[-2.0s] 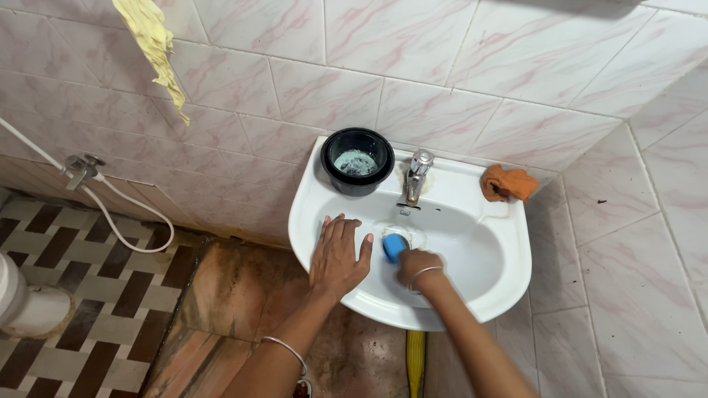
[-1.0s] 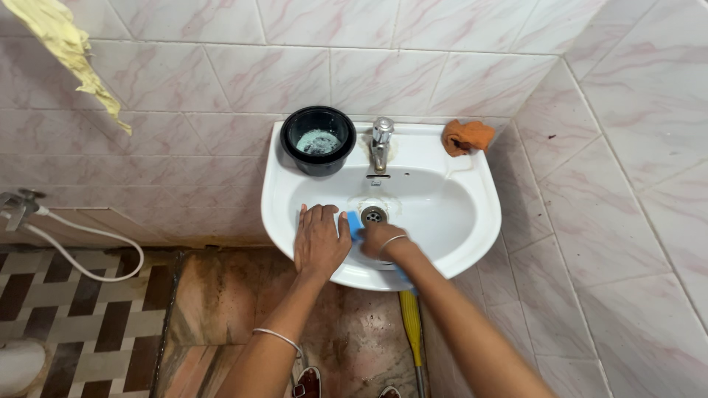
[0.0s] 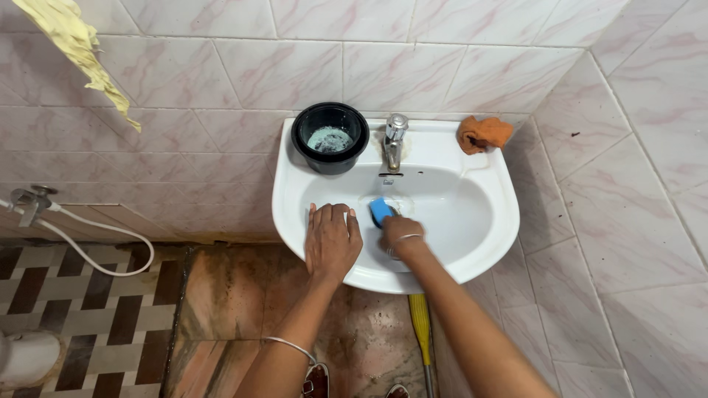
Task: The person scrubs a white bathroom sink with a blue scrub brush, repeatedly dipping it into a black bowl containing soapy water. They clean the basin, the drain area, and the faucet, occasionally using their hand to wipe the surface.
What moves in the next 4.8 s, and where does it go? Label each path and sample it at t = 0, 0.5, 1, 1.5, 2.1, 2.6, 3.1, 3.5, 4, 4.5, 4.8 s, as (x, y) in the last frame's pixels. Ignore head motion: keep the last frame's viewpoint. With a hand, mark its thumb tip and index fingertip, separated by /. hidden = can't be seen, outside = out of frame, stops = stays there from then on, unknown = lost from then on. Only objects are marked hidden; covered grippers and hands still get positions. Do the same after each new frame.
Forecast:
blue scrub brush: (381, 211) (408, 206) (375, 246) (382, 226) (428, 134) (496, 138) (476, 142) (483, 148) (479, 159) (479, 163) (482, 142)
orange cloth: (483, 134) (483, 134) (483, 134) (483, 134) (483, 134) (469, 135) (427, 128) stops
left hand: (350, 214)/(347, 213) (351, 214)/(346, 212) (351, 209)/(340, 199) (353, 212)/(341, 203) (357, 210)/(345, 207) (358, 217)/(346, 213) (352, 220)/(341, 218) (361, 224)/(348, 217) (449, 254)/(427, 223) (424, 230)/(398, 213) (434, 232)/(406, 214)
right hand: (390, 238)/(390, 231) (409, 230)/(411, 224) (405, 257)/(380, 247) (406, 244)/(395, 237) (424, 159)/(422, 148) (487, 151)/(485, 153) (475, 165)/(472, 150) (484, 173)/(480, 163) (480, 192)/(482, 173) (485, 202)/(484, 174) (485, 170)/(482, 153)

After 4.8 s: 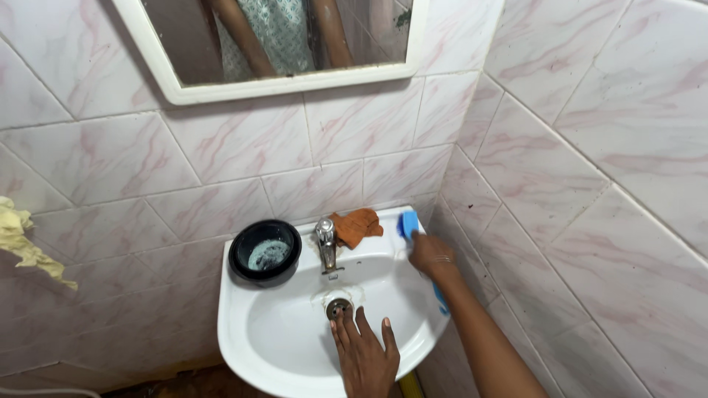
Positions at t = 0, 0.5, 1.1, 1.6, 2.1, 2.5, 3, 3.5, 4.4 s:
blue scrub brush: (409, 227) (430, 256) (430, 255) (412, 234) (404, 228) (436, 250) (429, 282) (381, 364) (379, 306)
left hand: (384, 322)/(356, 310) (380, 321)/(357, 312) (380, 321)/(360, 315) (371, 309)/(352, 303) (377, 311)/(357, 305) (388, 310)/(368, 299) (320, 328)/(307, 309) (306, 325)/(289, 314) (303, 319)/(294, 313)
right hand: (418, 250)/(413, 235) (438, 293)/(436, 266) (427, 289)/(434, 262) (410, 266)/(416, 240) (405, 257)/(409, 236) (450, 286)/(444, 260) (445, 311)/(441, 289) (342, 355)/(330, 356) (389, 319)/(392, 310)

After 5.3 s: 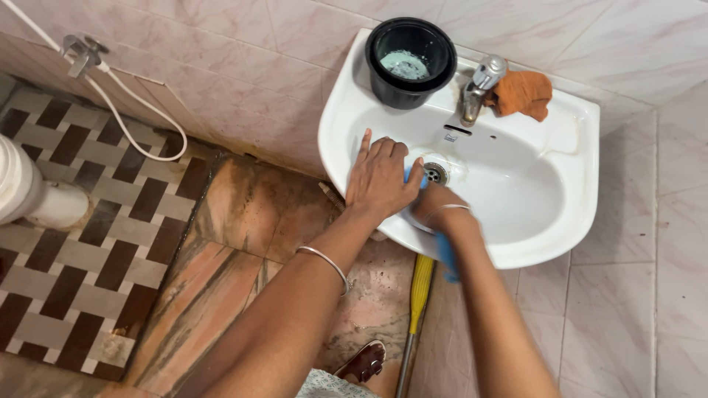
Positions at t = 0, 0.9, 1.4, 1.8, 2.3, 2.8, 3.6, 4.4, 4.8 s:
blue scrub brush: (419, 180) (446, 180) (399, 167) (438, 175) (459, 185) (421, 196) (475, 206) (461, 213) (472, 215)
left hand: (420, 162)/(403, 153) (413, 159)/(400, 153) (414, 161)/(401, 152) (419, 160)/(405, 149) (418, 159)/(405, 149) (414, 157)/(404, 146) (407, 159)/(403, 148) (415, 180)/(420, 158) (400, 161)/(398, 148)
right hand: (414, 202)/(423, 198) (457, 206)/(449, 193) (419, 197)/(413, 188) (455, 205)/(443, 189) (481, 211)/(465, 199) (445, 215)/(422, 207) (485, 220)/(491, 226) (473, 236)/(468, 231) (485, 242)/(480, 239)

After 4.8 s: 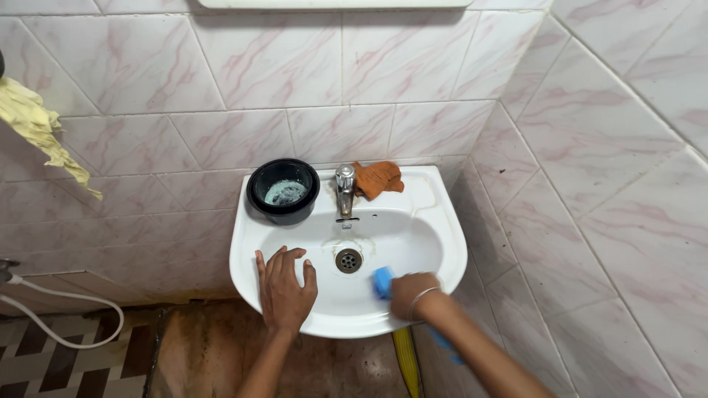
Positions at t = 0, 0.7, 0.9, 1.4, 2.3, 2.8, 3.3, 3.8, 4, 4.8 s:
blue scrub brush: (384, 283) (340, 284) (343, 284) (358, 277) (348, 274) (340, 263) (358, 252) (379, 266) (339, 261) (337, 272)
left hand: (306, 264)/(302, 254) (338, 294)/(349, 266) (345, 293)/(348, 274) (339, 284)/(339, 272) (323, 272)/(319, 255) (315, 269)/(317, 260) (318, 267)/(318, 257) (312, 273)/(307, 260) (316, 273)/(310, 263) (318, 271)/(306, 254)
right hand: (400, 302)/(400, 300) (349, 289)/(338, 286) (351, 296)/(346, 287) (378, 244)/(376, 233) (371, 277)/(373, 277) (360, 286)/(356, 281) (372, 273)/(369, 269) (403, 283)/(399, 273) (361, 279)/(361, 278) (364, 295)/(355, 282)

